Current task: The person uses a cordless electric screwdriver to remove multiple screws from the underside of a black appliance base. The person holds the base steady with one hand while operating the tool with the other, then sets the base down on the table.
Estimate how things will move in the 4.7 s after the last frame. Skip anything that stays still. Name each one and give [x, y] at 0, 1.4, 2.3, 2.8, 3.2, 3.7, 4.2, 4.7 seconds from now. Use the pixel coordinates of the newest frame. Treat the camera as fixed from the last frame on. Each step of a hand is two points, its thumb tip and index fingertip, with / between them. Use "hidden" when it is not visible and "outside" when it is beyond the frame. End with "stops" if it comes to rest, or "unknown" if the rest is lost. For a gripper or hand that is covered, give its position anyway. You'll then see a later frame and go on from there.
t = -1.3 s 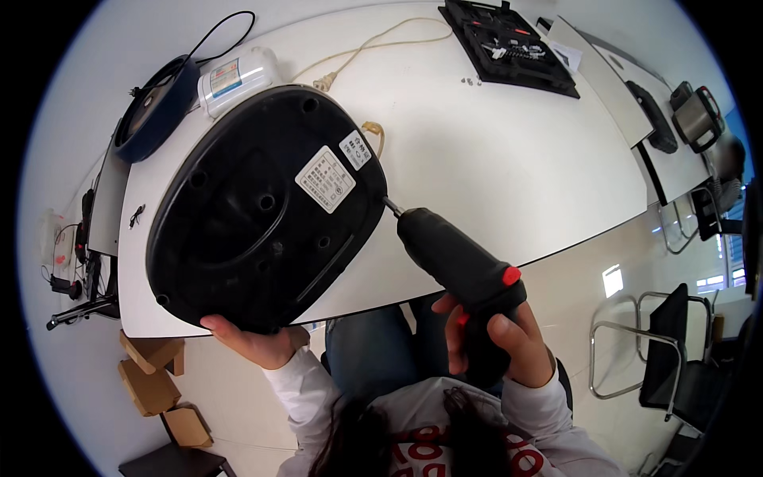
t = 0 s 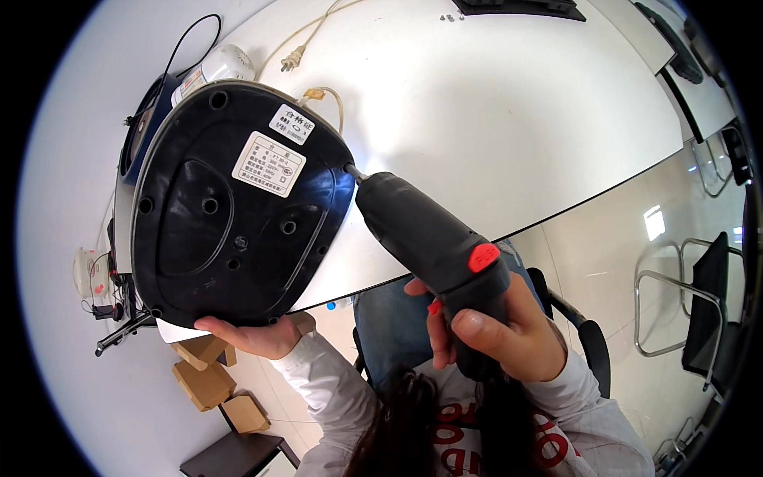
black appliance base: [242, 205] [237, 196] [217, 207] [226, 202] [227, 203] [237, 201] [239, 202] [244, 201]
black and red cordless screwdriver: [435, 247] [457, 259] [429, 320] [380, 352] [376, 337] [368, 328] stops
left hand: [193, 325]/[194, 280] [201, 315]/[200, 272] [199, 321]/[195, 282] [202, 322]/[203, 278] [202, 321]/[207, 276] [208, 321]/[209, 279] stops
right hand: [443, 320]/[432, 312] [491, 366]/[429, 300] [449, 460]/[414, 340] [405, 463]/[379, 366] [389, 454]/[372, 354] [367, 453]/[378, 340] [371, 459]/[382, 340] [374, 457]/[386, 340]

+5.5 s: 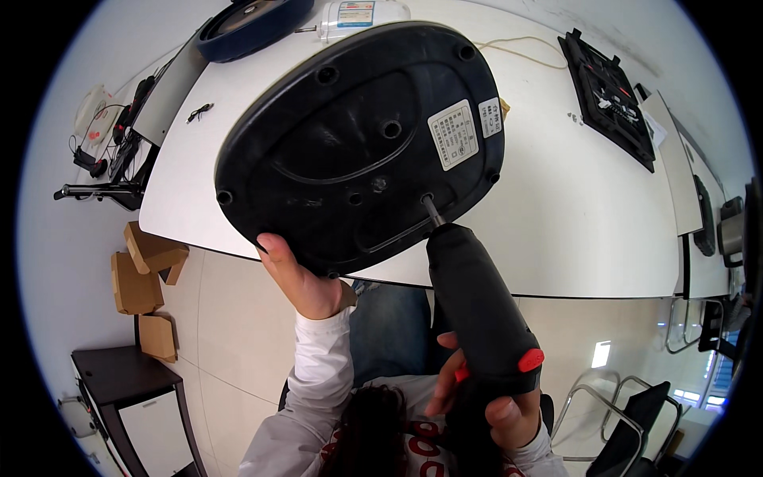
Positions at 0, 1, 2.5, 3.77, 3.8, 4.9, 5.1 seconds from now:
black appliance base: [364, 149] [361, 146] [332, 122] [319, 137] [321, 137] [333, 143] [330, 144]
black and red cordless screwdriver: [482, 312] [481, 310] [514, 321] [500, 305] [504, 304] [496, 305] [510, 301]
left hand: [254, 240]/[262, 195] [249, 237]/[257, 190] [209, 198]/[232, 159] [211, 215]/[231, 174] [211, 215]/[231, 175] [222, 223]/[239, 178] [219, 222]/[237, 179]
right hand: [476, 404]/[451, 368] [470, 402]/[452, 363] [488, 435]/[470, 373] [498, 416]/[448, 317] [507, 413]/[450, 313] [480, 395]/[458, 337] [508, 387]/[483, 333]

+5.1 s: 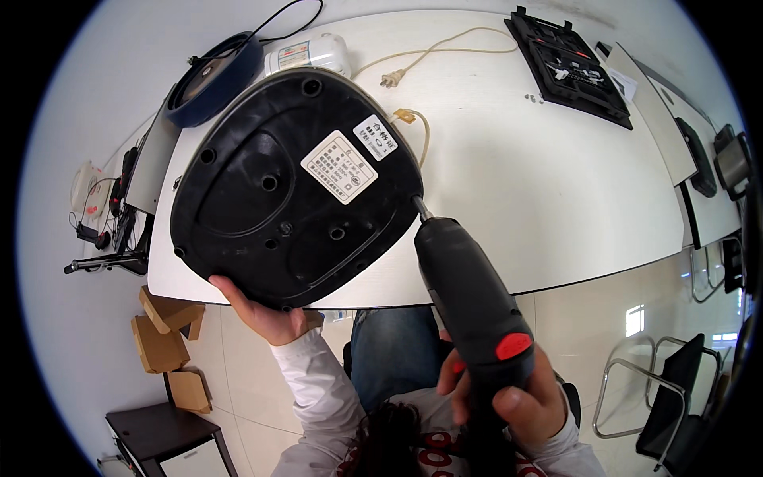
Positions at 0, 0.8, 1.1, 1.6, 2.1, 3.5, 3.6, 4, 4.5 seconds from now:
black appliance base: [294, 191] [292, 189] [285, 175] [283, 144] [273, 125] [281, 131] [280, 132] [286, 134] [296, 144]
black and red cordless screwdriver: [475, 309] [468, 316] [495, 283] [524, 175] [538, 126] [544, 151] [544, 151] [547, 159] [547, 180]
left hand: [211, 279]/[221, 238] [209, 279]/[218, 237] [189, 260]/[207, 221] [169, 191]/[204, 156] [163, 161]/[199, 131] [166, 160]/[208, 131] [164, 162]/[206, 132] [170, 162]/[209, 133] [185, 175]/[218, 146]
right hand: [480, 396]/[456, 344] [473, 413]/[488, 330] [523, 377]/[538, 267] [578, 225]/[572, 191] [588, 134]/[563, 124] [588, 165]/[573, 146] [591, 165]/[575, 146] [587, 165]/[577, 157] [582, 201]/[576, 185]

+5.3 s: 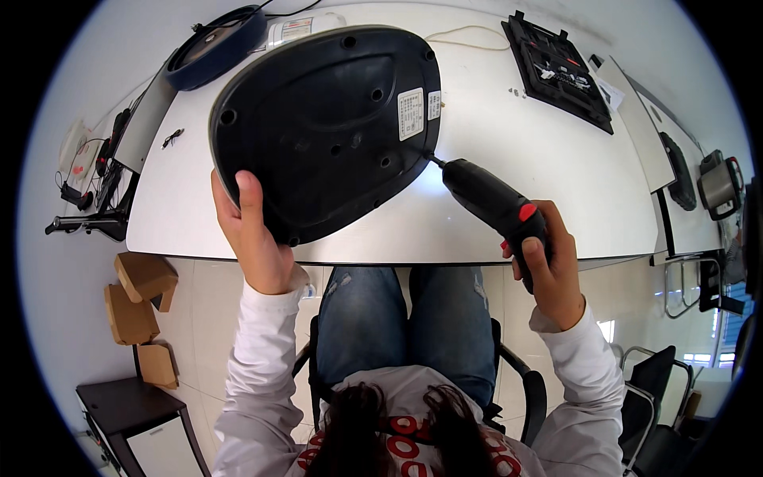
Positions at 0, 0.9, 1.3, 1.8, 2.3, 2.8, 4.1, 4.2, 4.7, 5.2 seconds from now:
black appliance base: [325, 131] [323, 136] [323, 134] [319, 135] [319, 134] [260, 128] [298, 142] [297, 143] [290, 136] [299, 137]
black and red cordless screwdriver: [497, 206] [491, 212] [492, 210] [495, 208] [492, 216] [558, 276] [541, 244] [549, 246] [514, 257] [493, 237]
left hand: [237, 167]/[244, 144] [230, 193]/[224, 163] [229, 193]/[223, 163] [225, 196]/[221, 166] [225, 198]/[224, 169] [177, 201]/[188, 174] [208, 211]/[222, 181] [207, 211]/[222, 182] [203, 210]/[218, 178] [208, 215]/[222, 179]
right hand: [518, 237]/[516, 213] [520, 246]/[513, 220] [526, 244]/[509, 222] [524, 236]/[511, 219] [523, 253]/[514, 228] [587, 339]/[554, 284] [580, 290]/[519, 287] [585, 291]/[524, 289] [533, 313]/[537, 256] [487, 296]/[520, 240]

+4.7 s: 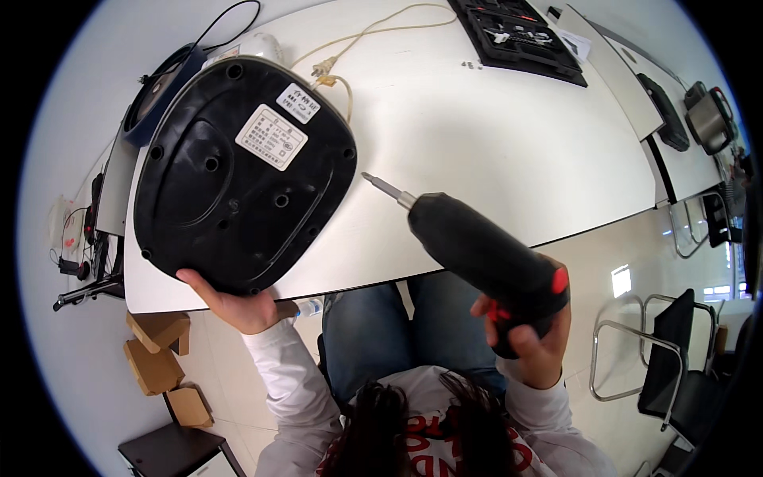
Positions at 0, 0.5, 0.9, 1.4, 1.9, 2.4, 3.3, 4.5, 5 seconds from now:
black appliance base: [242, 176] [250, 176] [251, 176] [250, 175] [222, 181] [230, 186] [243, 184] stops
black and red cordless screwdriver: [491, 262] [464, 244] [439, 239] [434, 244] [365, 271] [378, 274] [414, 261] [427, 252] [433, 246]
right hand: [517, 326]/[520, 252] [465, 311]/[496, 239] [439, 306]/[478, 234] [428, 315]/[472, 237] [381, 347]/[411, 258] [397, 350]/[417, 263] [416, 343]/[448, 246] [425, 328]/[476, 239] [434, 318]/[475, 233]

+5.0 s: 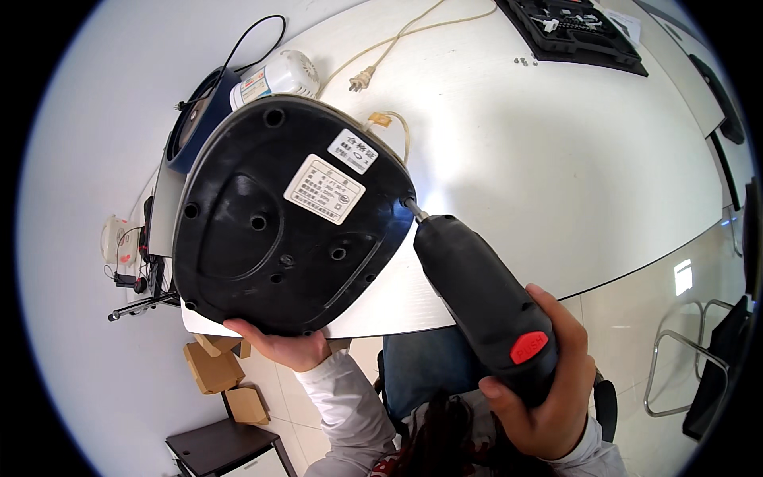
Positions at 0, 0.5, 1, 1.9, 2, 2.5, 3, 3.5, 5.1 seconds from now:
black appliance base: [290, 215] [290, 215] [288, 216] [282, 217] [275, 219] [265, 221] [264, 219] hidden [273, 219]
black and red cordless screwdriver: [488, 305] [492, 302] [491, 302] [477, 313] [465, 317] [453, 333] [453, 335] [458, 330] [457, 327]
right hand: [480, 384]/[536, 289] [487, 380]/[540, 284] [485, 379]/[540, 283] [465, 397]/[532, 296] [455, 403]/[523, 299] [444, 412]/[507, 314] [457, 395]/[502, 320] [450, 405]/[510, 310] [462, 387]/[513, 316]

